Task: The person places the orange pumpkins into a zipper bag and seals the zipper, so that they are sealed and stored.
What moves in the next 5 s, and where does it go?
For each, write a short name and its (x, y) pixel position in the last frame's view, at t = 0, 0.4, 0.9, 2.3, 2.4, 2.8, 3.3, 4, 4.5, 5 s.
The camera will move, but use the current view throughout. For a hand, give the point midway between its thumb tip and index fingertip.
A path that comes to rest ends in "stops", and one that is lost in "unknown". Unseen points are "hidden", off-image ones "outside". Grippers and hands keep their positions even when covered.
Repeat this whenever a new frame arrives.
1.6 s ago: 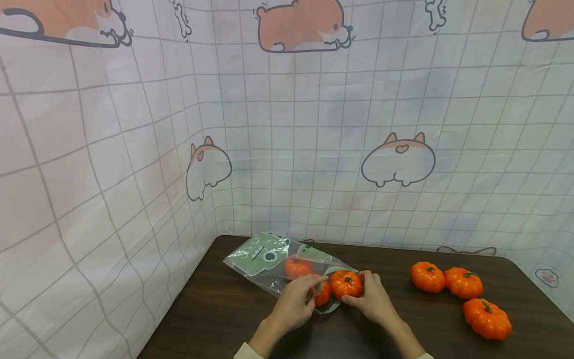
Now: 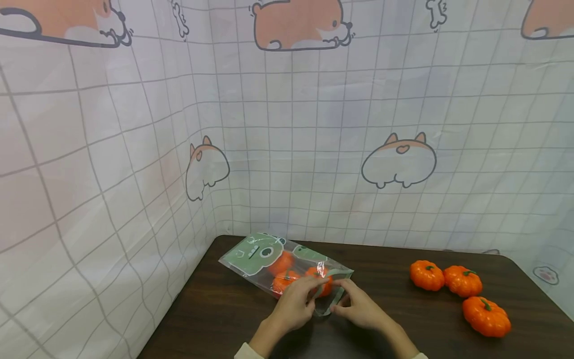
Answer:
small orange pumpkin: (427, 275) (427, 275) (427, 275) (427, 275) (427, 275) (427, 277) (421, 281) (415, 283) (413, 283) (410, 284)
right hand: (328, 290) (331, 288) (349, 277) (418, 259) (419, 260) (417, 265) (413, 271) (406, 276) stops

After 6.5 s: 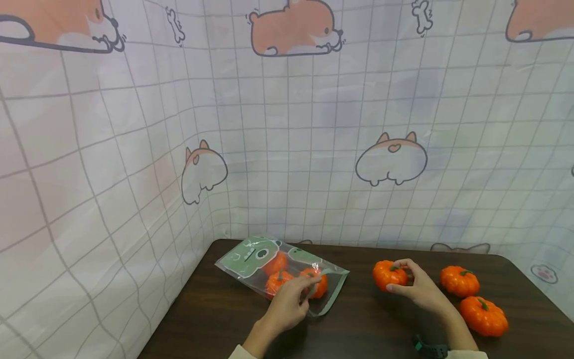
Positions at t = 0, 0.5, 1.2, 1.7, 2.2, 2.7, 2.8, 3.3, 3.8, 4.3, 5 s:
small orange pumpkin: (314, 283) (314, 283) (314, 283) (314, 283) (314, 283) (312, 277) (312, 277) (310, 276) (309, 276) (307, 275) (299, 271)
small orange pumpkin: (390, 276) (374, 278) (354, 289) (344, 294) (342, 295) (340, 292) (339, 292) (338, 292) (336, 292) (334, 290) (324, 284)
left hand: (311, 285) (310, 285) (311, 285) (311, 286) (315, 287) (317, 288) (317, 288) (319, 289) stops
right hand: (385, 271) (370, 274) (351, 283) (341, 288) (339, 288) stops

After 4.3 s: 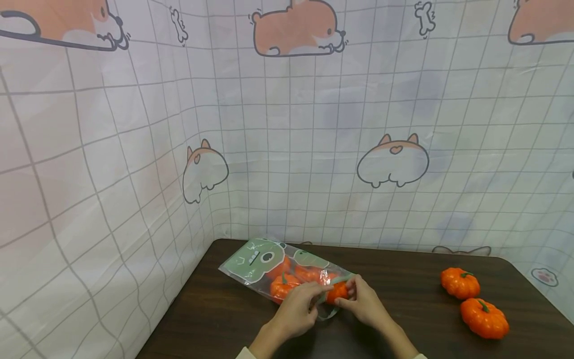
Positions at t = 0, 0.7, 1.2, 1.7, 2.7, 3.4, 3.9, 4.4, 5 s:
small orange pumpkin: (308, 275) (299, 271) (295, 269) stops
small orange pumpkin: (335, 290) (325, 284) (319, 286) stops
right hand: (338, 290) (335, 290) (344, 283) (359, 275) (395, 261) (450, 264) (475, 282) unknown

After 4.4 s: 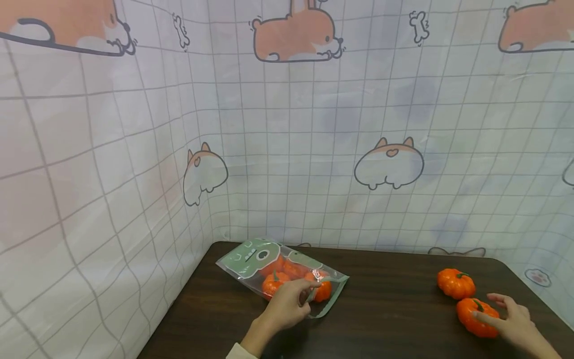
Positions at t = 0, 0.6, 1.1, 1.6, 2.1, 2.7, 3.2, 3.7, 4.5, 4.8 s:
small orange pumpkin: (479, 317) (480, 318) (480, 318) (464, 304) (442, 286) (405, 266) (387, 263) (370, 275) (346, 296) (338, 302)

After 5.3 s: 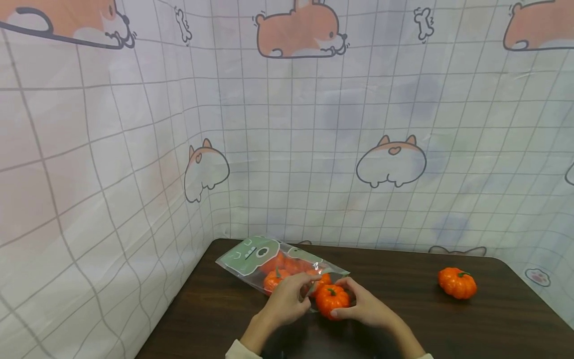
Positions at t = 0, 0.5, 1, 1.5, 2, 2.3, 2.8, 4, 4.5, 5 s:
small orange pumpkin: (333, 301) (329, 298) (327, 295) (325, 294) (323, 295) (321, 295) (317, 296) (312, 298) stops
right hand: (331, 292) (328, 289) (324, 287) (322, 287) (323, 288) (320, 290) (321, 292) (337, 281) (357, 271) (394, 261)

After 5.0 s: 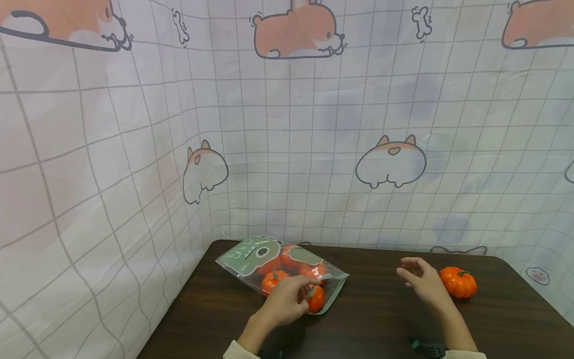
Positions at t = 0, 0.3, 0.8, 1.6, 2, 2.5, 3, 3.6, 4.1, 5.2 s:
small orange pumpkin: (457, 282) (457, 282) (457, 282) (456, 281) (457, 281) (456, 283) (455, 285) (455, 286) (443, 283) (403, 260)
right hand: (394, 261) (423, 259) (453, 267) (459, 281) (458, 276) (455, 278) (454, 280) (455, 282) (443, 278) (404, 255)

